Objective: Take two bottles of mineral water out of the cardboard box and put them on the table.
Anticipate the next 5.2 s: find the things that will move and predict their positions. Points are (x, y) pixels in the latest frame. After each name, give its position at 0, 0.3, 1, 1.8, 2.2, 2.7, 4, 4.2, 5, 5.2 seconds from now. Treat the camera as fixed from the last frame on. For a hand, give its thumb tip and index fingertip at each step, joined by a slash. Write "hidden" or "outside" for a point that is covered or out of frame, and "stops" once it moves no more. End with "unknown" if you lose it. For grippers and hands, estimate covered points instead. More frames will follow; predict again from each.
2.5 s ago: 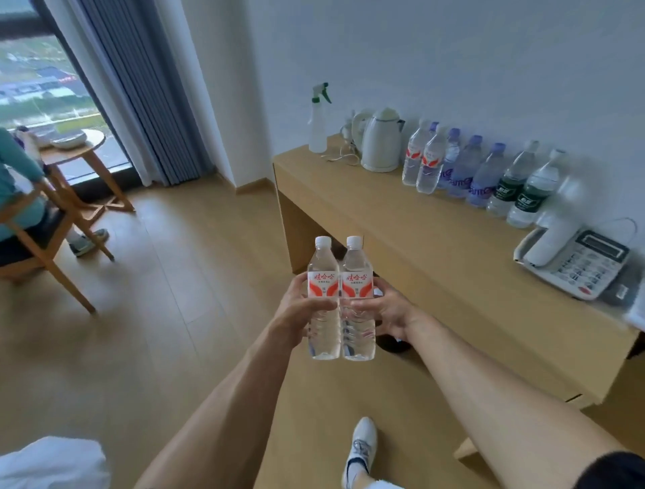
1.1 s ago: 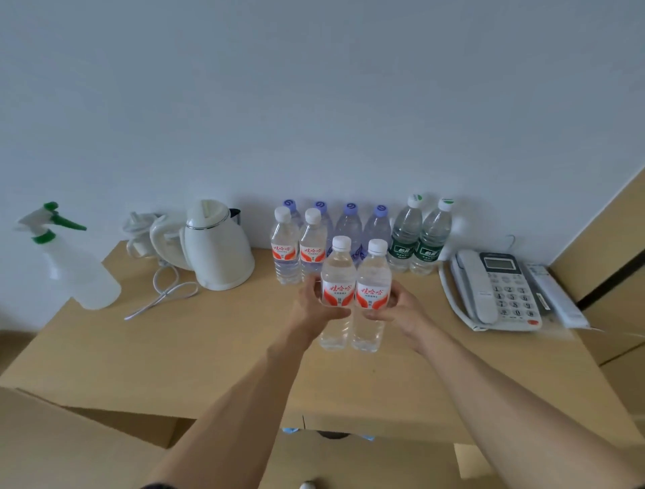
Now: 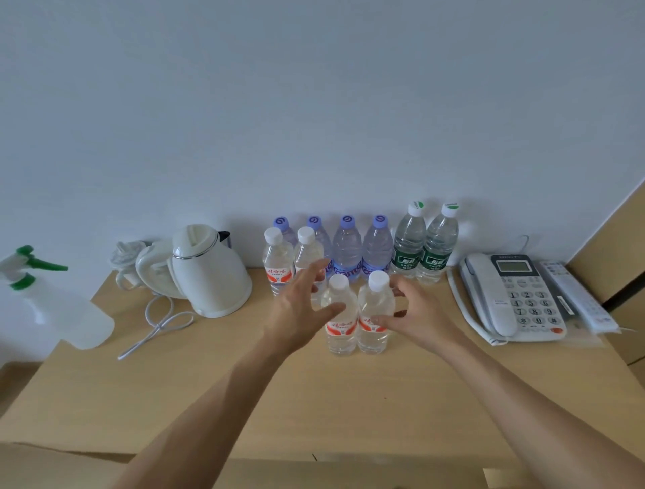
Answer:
clear water bottle with red and white label: (341, 319) (369, 294) (403, 219) (411, 222) (411, 214) (416, 210) (409, 203) stops
clear water bottle with red and white label: (375, 317) (401, 296) (400, 250) (432, 235) (434, 225) (439, 220) (432, 207) stops
left hand: (344, 308)/(328, 264) (379, 279)/(380, 255) (416, 204)/(426, 188) (425, 208)/(429, 194) (426, 200)/(431, 187) (430, 195)/(435, 182) (418, 187)/(419, 175) (420, 190)/(418, 178) (417, 172)/(419, 163) (421, 185)/(426, 175)
right hand: (367, 323)/(375, 280) (400, 288)/(405, 262) (397, 246)/(414, 226) (434, 226)/(452, 212) (436, 219)/(453, 204) (441, 213)/(458, 199) (432, 198)/(446, 183) (436, 198)/(450, 181) (446, 194)/(465, 193) (441, 199)/(458, 201)

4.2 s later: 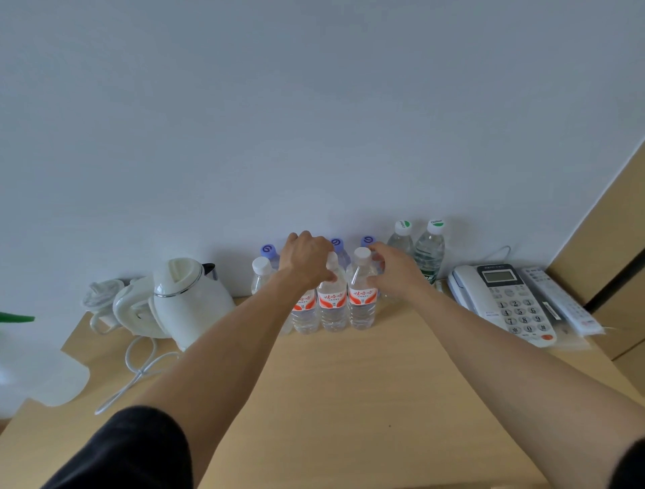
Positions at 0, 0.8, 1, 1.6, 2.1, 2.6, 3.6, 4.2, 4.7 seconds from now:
left hand: (338, 272)/(326, 254) (325, 251)/(318, 233) (337, 266)/(332, 245) (360, 264)/(355, 247) (355, 274)/(352, 256) (412, 284)/(405, 266) outside unknown
right hand: (366, 280)/(368, 248) (372, 268)/(384, 255) (368, 275)/(380, 265) (385, 277)/(403, 261) (395, 291)/(410, 280) (458, 318)/(477, 305) outside unknown

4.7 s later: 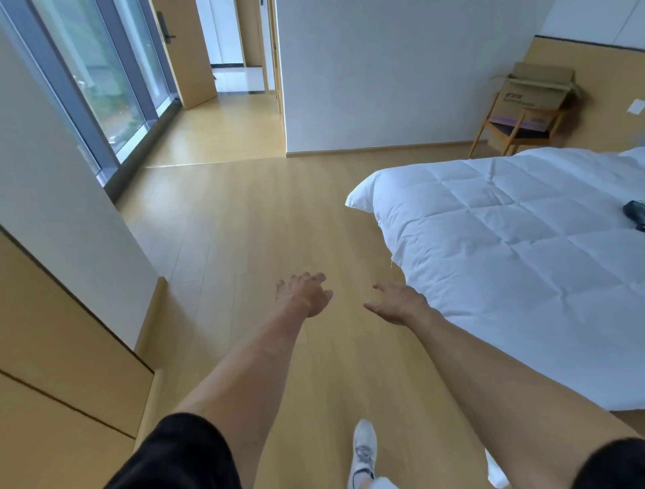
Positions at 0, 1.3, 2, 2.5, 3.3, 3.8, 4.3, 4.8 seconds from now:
left hand: (330, 289)/(323, 277) (355, 161)/(349, 158) (332, 131)/(328, 131) (330, 111)/(327, 111) (325, 94)/(323, 95) (320, 84)/(319, 85) (319, 80)/(318, 81) (329, 76)/(327, 78)
right hand: (364, 300)/(374, 284) (374, 167)/(378, 166) (348, 134)/(353, 135) (341, 116)/(345, 118) (338, 100)/(342, 102) (333, 87)/(337, 89) (329, 85)/(333, 87) (337, 79)/(339, 83)

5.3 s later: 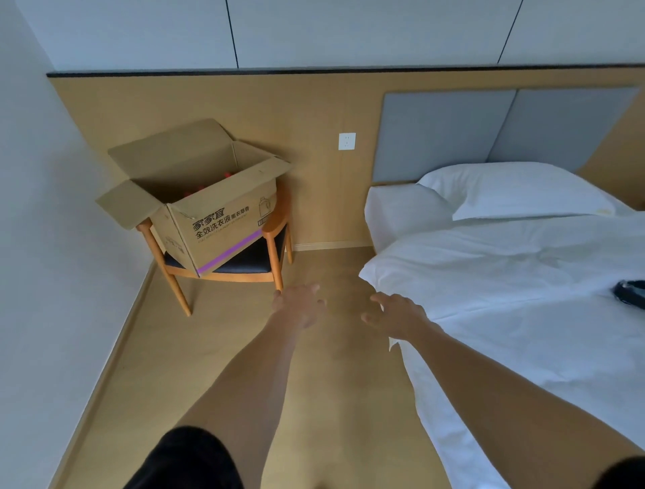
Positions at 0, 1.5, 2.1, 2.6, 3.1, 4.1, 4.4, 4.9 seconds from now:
clear water bottle with red and white label: hidden hidden (553, 163) (553, 163) (564, 110) (522, 107) (515, 115) (521, 123)
clear water bottle with green label: hidden hidden (578, 165) (578, 165) (579, 108) (534, 107) (525, 115) (532, 126)
left hand: (321, 298)/(316, 286) (515, 159)/(512, 157) (551, 141)/(555, 138) (549, 141)/(560, 135) (559, 122)/(559, 119) (517, 114)/(518, 110) (515, 116)/(512, 114) (524, 115)/(519, 122)
right hand: (365, 314)/(373, 299) (548, 174)/(560, 174) (585, 158)/(593, 153) (584, 138)/(580, 142) (578, 118)/(576, 120) (534, 115)/(530, 110) (525, 118)/(522, 116) (529, 120)/(526, 126)

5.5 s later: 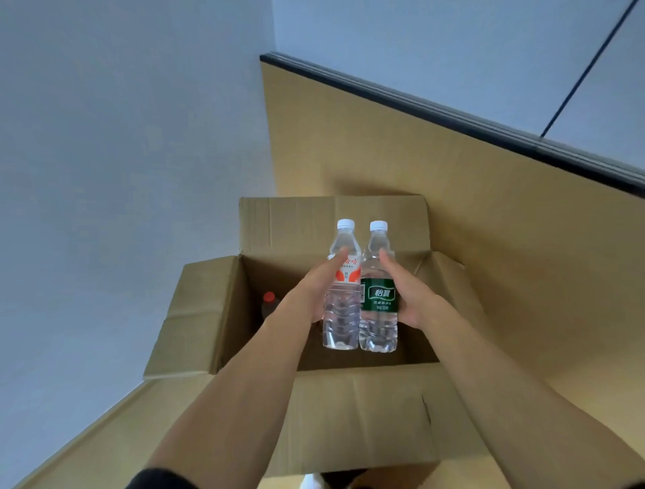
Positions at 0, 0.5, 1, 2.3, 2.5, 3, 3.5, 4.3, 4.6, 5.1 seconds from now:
clear water bottle with red and white label: (344, 287) (316, 287) (306, 295) (271, 373) (272, 405) outside outside outside outside outside
clear water bottle with green label: (379, 289) (350, 285) (340, 293) (343, 394) (348, 421) (187, 475) outside outside outside outside
left hand: (352, 250)/(358, 272) (325, 264)/(318, 272) (314, 267)/(310, 276) (311, 326)/(291, 279) (309, 353)/(281, 302) outside/(105, 441) outside unknown
right hand: (375, 250)/(355, 272) (338, 256)/(334, 274) (333, 263)/(324, 277) (346, 283)/(320, 296) (333, 307)/(311, 321) (120, 460)/(151, 435) outside unknown

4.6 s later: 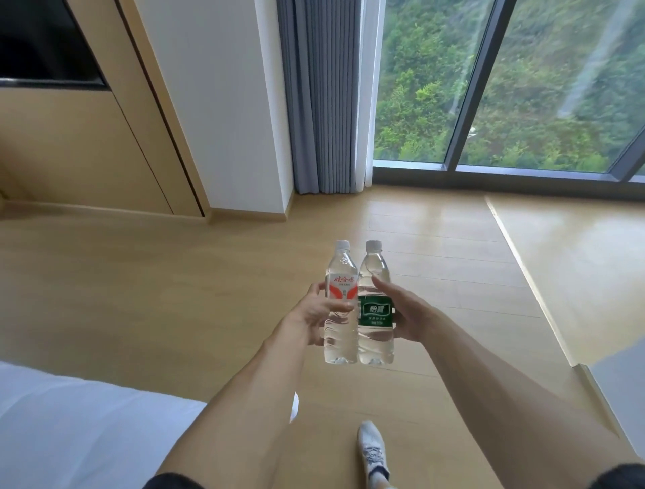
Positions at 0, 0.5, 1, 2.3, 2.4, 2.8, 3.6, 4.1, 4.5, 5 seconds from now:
clear water bottle with red and white label: (341, 305) (322, 230) (293, 208) (246, 137) (244, 134) (222, 125) (132, 117) (73, 117) (38, 114) outside
clear water bottle with green label: (375, 305) (348, 228) (315, 203) (266, 133) (264, 131) (241, 124) (150, 117) (89, 116) (55, 114) outside
left hand: (356, 315)/(338, 289) (337, 231)/(319, 220) (304, 204)/(291, 203) (253, 135)/(244, 136) (251, 131)/(242, 131) (229, 122)/(220, 123) (138, 114)/(125, 114) (79, 112)/(60, 114) (44, 110)/(24, 112) outside
right hand: (366, 280)/(359, 296) (338, 207)/(330, 227) (303, 190)/(305, 206) (258, 123)/(261, 138) (257, 120)/(259, 135) (234, 114)/(236, 128) (140, 108)/(142, 113) (77, 108)/(77, 115) (41, 106)/(42, 113) outside

